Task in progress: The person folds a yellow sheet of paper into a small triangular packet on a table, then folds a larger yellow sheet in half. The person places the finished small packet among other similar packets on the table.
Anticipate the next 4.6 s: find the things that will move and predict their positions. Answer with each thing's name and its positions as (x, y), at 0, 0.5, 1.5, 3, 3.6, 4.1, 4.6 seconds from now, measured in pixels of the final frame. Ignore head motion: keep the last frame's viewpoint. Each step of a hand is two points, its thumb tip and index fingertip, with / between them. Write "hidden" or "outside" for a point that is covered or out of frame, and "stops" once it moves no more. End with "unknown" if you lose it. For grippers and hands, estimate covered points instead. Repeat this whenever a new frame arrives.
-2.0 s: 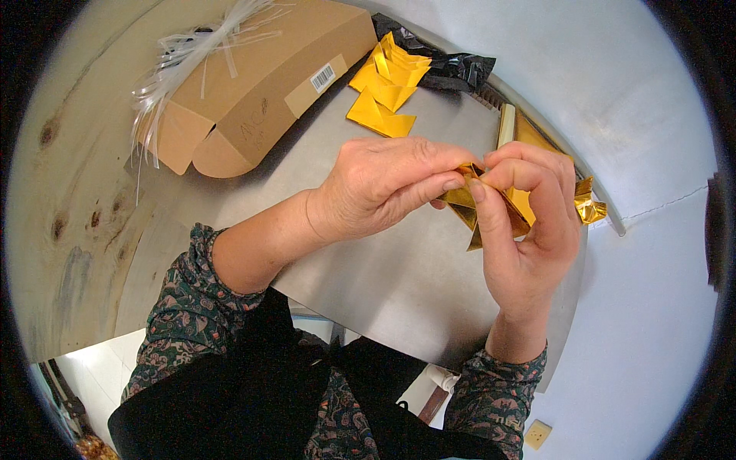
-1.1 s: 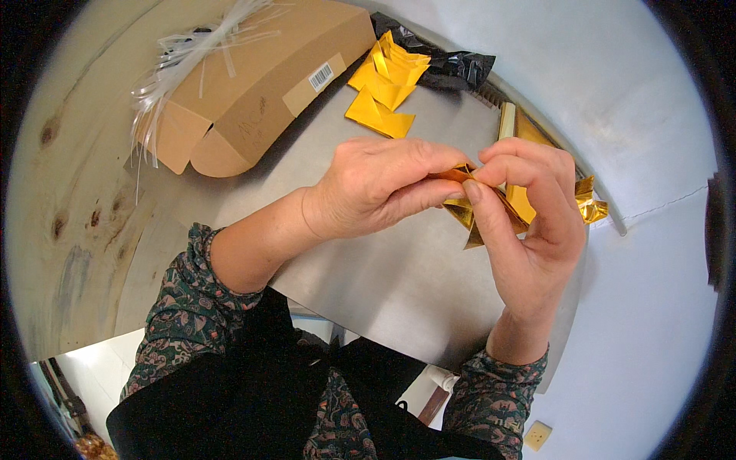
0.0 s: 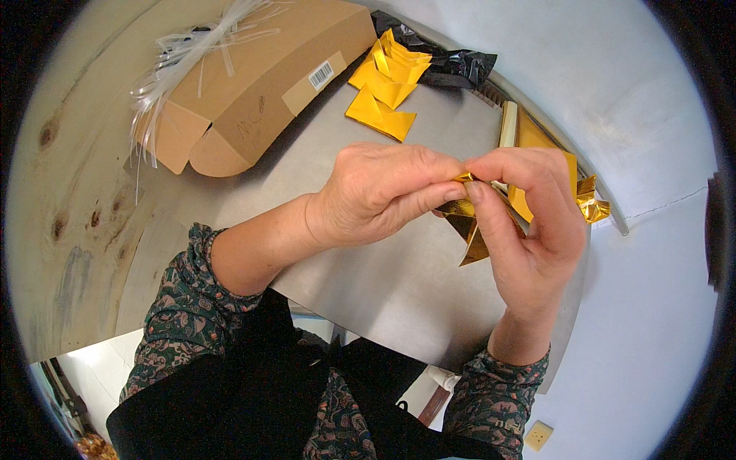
folded gold paper packet: (469, 219) (470, 226) (469, 205) (460, 199) (467, 202) (477, 200) (471, 193)
left hand: (456, 198)/(463, 175) (460, 208)/(464, 187) (456, 187)/(459, 170) (456, 163)/(459, 164) (461, 176)/(468, 138) (458, 180)/(460, 185) (455, 186)/(431, 194)
right hand: (476, 185)/(482, 171) (480, 193)/(486, 183) (478, 193)/(489, 179) (469, 179)/(475, 176) (472, 163)/(470, 160) (489, 158)/(491, 163) (478, 156)/(482, 159)

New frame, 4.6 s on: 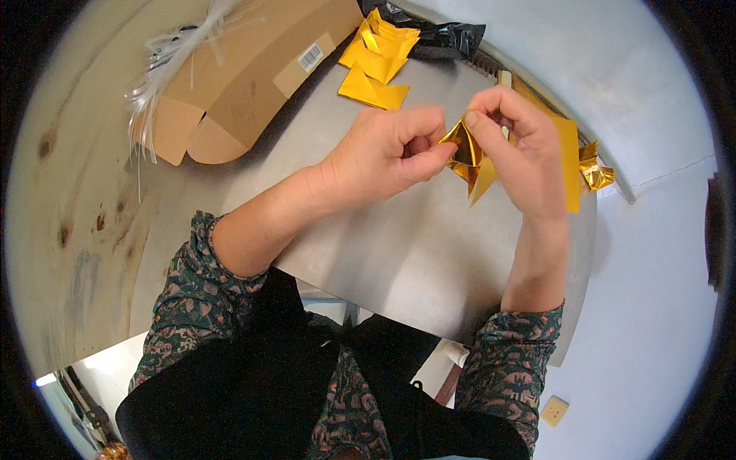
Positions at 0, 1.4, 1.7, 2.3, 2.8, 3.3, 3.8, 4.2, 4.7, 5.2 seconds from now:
folded gold paper packet: (467, 155) (463, 136) (443, 84) (384, 69) (379, 94) (379, 98) stops
folded gold paper packet: (370, 91) (370, 91) (370, 91) (370, 91) (356, 93) (359, 100) (370, 102) (381, 103) stops
left hand: (450, 151)/(427, 160) (435, 122)/(427, 130) (411, 79)/(407, 91) (341, 70)/(333, 64) (361, 86)/(356, 94) (368, 85)/(359, 99) stops
right hand: (471, 118)/(474, 121) (497, 113)/(490, 99) (524, 132)/(516, 99) (422, 95)/(421, 101) (407, 104)/(411, 107) (425, 98)/(427, 100) (427, 100)/(431, 106) stops

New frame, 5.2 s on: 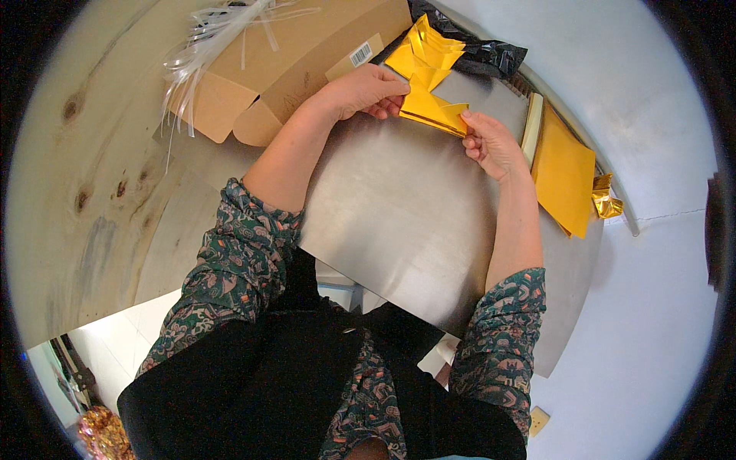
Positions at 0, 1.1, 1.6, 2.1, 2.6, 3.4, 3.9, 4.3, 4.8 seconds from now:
folded gold paper packet: (431, 110) (429, 66) stops
folded gold paper packet: (429, 118) (430, 58) stops
gold foil sheet with pale back: (566, 171) (566, 171) (566, 171) (566, 171) (566, 171) (568, 171) (511, 217) (439, 269) (434, 277)
left hand: (410, 87)/(404, 101) (396, 70)/(387, 47) (413, 83)/(412, 61) (410, 79)/(403, 58) (417, 76)/(414, 61) (431, 197)/(436, 195) (414, 178)/(422, 145) (365, 316)/(404, 265) (356, 268)/(386, 259)
right hand: (463, 110)/(464, 121) (436, 76)/(441, 82) (434, 76)/(450, 72) (440, 109)/(453, 99) (531, 198)/(549, 184) (543, 188)/(544, 187) (562, 240)/(554, 229) (522, 262)/(517, 259) (440, 363)/(465, 311)

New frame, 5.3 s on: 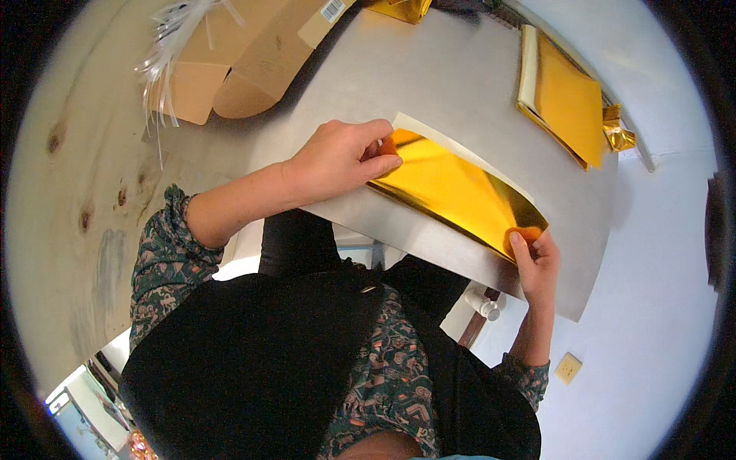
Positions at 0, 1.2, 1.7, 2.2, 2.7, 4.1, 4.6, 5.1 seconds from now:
gold foil sheet with pale back: (454, 187) (437, 186) (433, 187) (433, 188) (433, 187) (475, 178) (477, 179) (483, 179)
left hand: (393, 161)/(382, 152) (383, 147)/(380, 136) (378, 147)/(372, 136) (379, 147)/(380, 131) (381, 146)/(383, 128) (381, 152)/(390, 132) stops
right hand: (513, 235)/(513, 232) (519, 246)/(559, 225) (518, 251)/(558, 230) (518, 253)/(557, 234) (517, 251)/(555, 231) (525, 247)/(527, 237) (518, 243)/(524, 233) (527, 242)/(527, 233)

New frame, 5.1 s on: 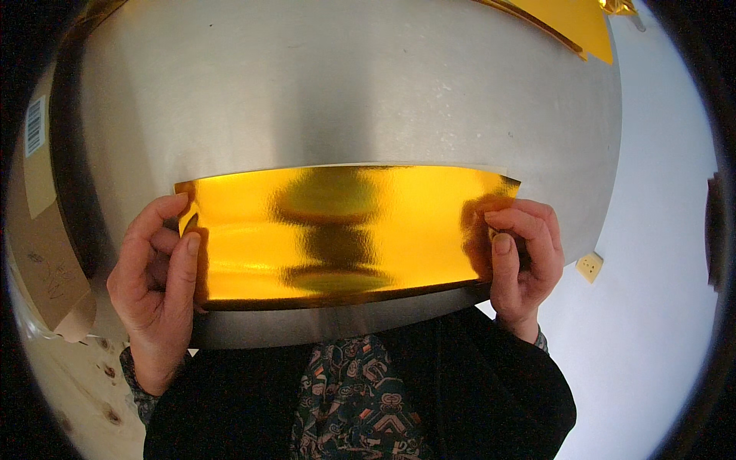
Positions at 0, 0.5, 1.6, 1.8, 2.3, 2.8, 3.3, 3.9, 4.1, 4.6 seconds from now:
gold foil sheet with pale back: (342, 235) (378, 231) (381, 234) (361, 238) (344, 239) (324, 228) (348, 214) (343, 202) (347, 194) (338, 198)
left hand: (188, 236)/(177, 196) (189, 234)/(178, 190) (195, 239)/(183, 198) (191, 247)/(179, 202) (216, 253)/(203, 207) (190, 248)/(176, 212) (209, 218)/(190, 215) (208, 210)/(223, 155) (222, 207)/(224, 152) (278, 224)/(213, 154)
right hand: (495, 231)/(493, 215) (501, 230)/(505, 215) (503, 234)/(505, 219) (502, 230)/(500, 213) (513, 235)/(510, 220) (501, 214)/(497, 201) (495, 198)/(492, 188) (483, 198)/(480, 183) (481, 191)/(480, 178) (473, 211)/(475, 192)

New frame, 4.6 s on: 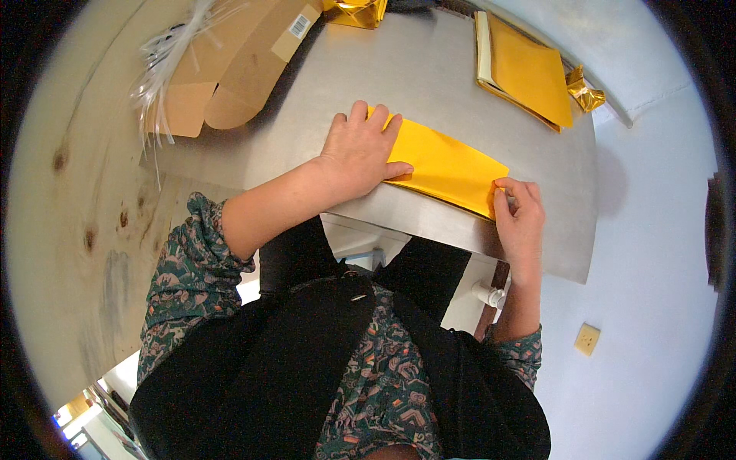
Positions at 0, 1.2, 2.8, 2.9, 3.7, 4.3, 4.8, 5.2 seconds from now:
gold foil sheet with pale back: (439, 164) (437, 163) (408, 151) (409, 150) (412, 156) (413, 157) (413, 160) (407, 156)
left hand: (403, 168)/(392, 120) (403, 165)/(392, 116) (395, 237)/(397, 184) (389, 235)/(391, 182) (377, 213)/(381, 175) (379, 166)/(390, 142) (354, 159)/(383, 132) (398, 228)/(417, 193)
right hand: (500, 192)/(501, 184) (451, 235)/(485, 198) (425, 159)/(416, 128) stops

